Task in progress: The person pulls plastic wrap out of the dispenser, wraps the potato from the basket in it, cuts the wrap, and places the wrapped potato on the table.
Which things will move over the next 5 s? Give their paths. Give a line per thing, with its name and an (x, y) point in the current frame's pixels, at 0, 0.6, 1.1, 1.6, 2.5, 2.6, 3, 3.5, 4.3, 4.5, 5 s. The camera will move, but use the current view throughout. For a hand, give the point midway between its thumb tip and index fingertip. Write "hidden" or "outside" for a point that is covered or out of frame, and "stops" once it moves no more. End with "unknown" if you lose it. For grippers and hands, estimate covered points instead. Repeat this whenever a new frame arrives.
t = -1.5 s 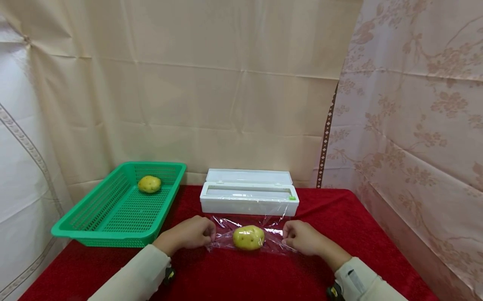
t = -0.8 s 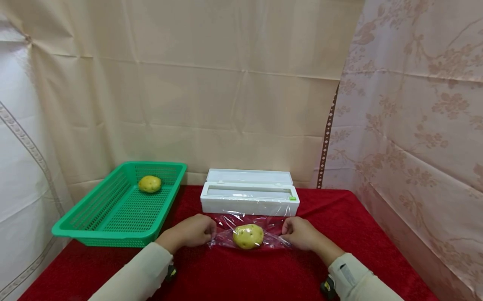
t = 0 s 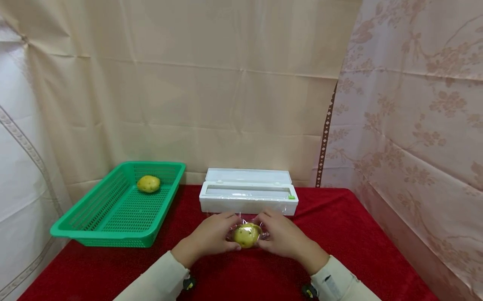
yellow potato: (247, 235) (248, 230) (247, 223) (247, 219) (247, 217) (247, 217) (246, 219) (247, 220) (248, 213) stops
clear plastic wrap sheet: (248, 227) (247, 221) (247, 217) (247, 215) (249, 213) (248, 213) (250, 216) (254, 217) (273, 218) stops
left hand: (243, 236) (242, 231) (241, 223) (240, 219) (239, 216) (240, 217) (238, 217) (238, 220) (244, 216) (253, 212) (280, 200)
right hand: (256, 233) (254, 230) (255, 222) (256, 220) (255, 219) (256, 219) (264, 213) (291, 196) stops

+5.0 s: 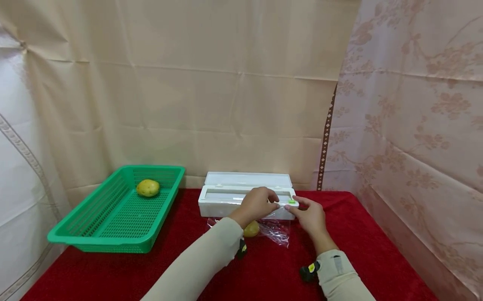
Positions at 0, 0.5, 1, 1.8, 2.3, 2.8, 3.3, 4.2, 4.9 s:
green slide cutter tab: (291, 201) (292, 201) (292, 201) (293, 202) hidden hidden hidden hidden (259, 201)
left hand: (280, 204) (291, 201) (295, 201) (290, 202) (295, 201) (291, 202) (286, 201) (277, 201) (261, 201)

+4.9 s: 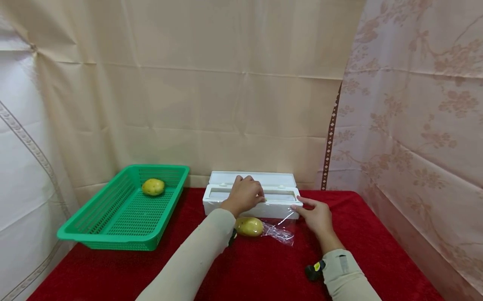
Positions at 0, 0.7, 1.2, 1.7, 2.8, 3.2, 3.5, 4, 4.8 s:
green slide cutter tab: (263, 200) (256, 200) (253, 200) (247, 199) (224, 199) (219, 198) (215, 198) (214, 198) (208, 198)
left hand: (265, 200) (257, 200) (253, 200) (248, 199) (225, 199) (219, 198) (216, 198) (213, 199) (208, 198)

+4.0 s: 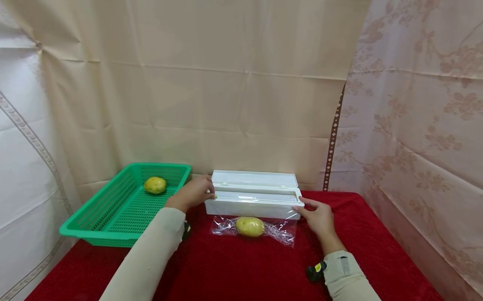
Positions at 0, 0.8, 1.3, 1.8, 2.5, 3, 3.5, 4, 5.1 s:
left hand: (215, 198) (209, 197) (218, 201) (219, 200) (216, 203) (215, 208) (213, 217) (213, 226) (225, 216)
right hand: (297, 201) (297, 202) (298, 201) (298, 201) (296, 206) (298, 217) (301, 230) (297, 238) (283, 208)

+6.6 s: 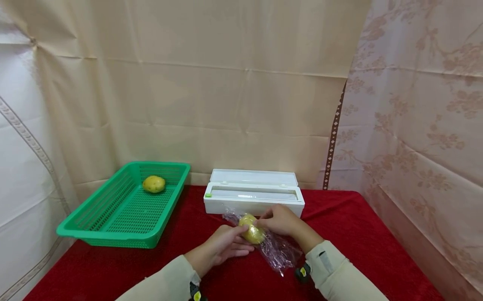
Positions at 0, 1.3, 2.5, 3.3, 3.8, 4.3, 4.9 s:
yellow potato: (252, 229) (255, 249) stops
clear plastic wrap sheet: (260, 237) (257, 256) (258, 253) (256, 240) stops
left hand: (249, 231) (253, 242) (255, 251) (256, 246) stops
right hand: (258, 225) (262, 243) (260, 252) (260, 247) (261, 243) (260, 239) (263, 238)

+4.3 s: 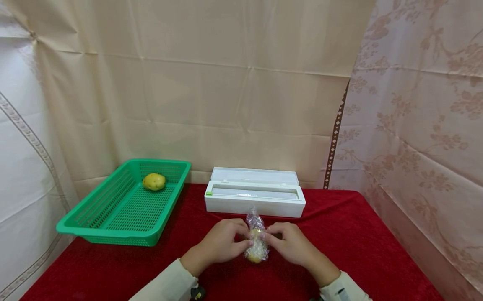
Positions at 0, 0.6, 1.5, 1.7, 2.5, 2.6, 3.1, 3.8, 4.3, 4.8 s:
right hand: (261, 238) (264, 237) (262, 238) (262, 238) (262, 247) (262, 247) (262, 248) (263, 246) (264, 245) (265, 241)

